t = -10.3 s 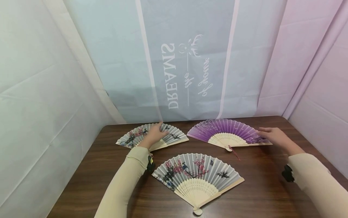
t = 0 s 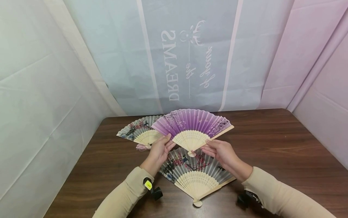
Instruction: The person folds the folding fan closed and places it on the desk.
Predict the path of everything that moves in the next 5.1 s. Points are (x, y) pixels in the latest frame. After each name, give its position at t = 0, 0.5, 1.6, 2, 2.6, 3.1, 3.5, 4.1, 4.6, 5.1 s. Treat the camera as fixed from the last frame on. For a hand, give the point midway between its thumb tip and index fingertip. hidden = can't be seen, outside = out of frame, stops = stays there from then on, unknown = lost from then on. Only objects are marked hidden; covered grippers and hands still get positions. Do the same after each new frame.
purple folding fan: (191, 130) (191, 130) (191, 132) (191, 132) (190, 133) (190, 134) (190, 135) stops
left hand: (172, 136) (173, 135) (173, 136) (173, 136) (174, 136) (174, 136) (175, 136) (177, 137) (178, 137) (181, 137)
right hand: (208, 142) (209, 143) (207, 143) (205, 143) (204, 143) (204, 144) (203, 145) stops

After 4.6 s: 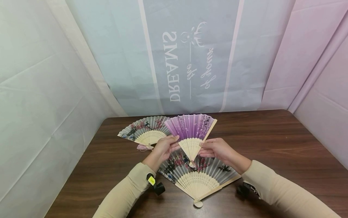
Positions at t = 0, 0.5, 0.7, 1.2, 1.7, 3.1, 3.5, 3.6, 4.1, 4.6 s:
left hand: (179, 138) (182, 138) (183, 138) (184, 138) (184, 139) (186, 139) (184, 138) (184, 138) (186, 137) (187, 137)

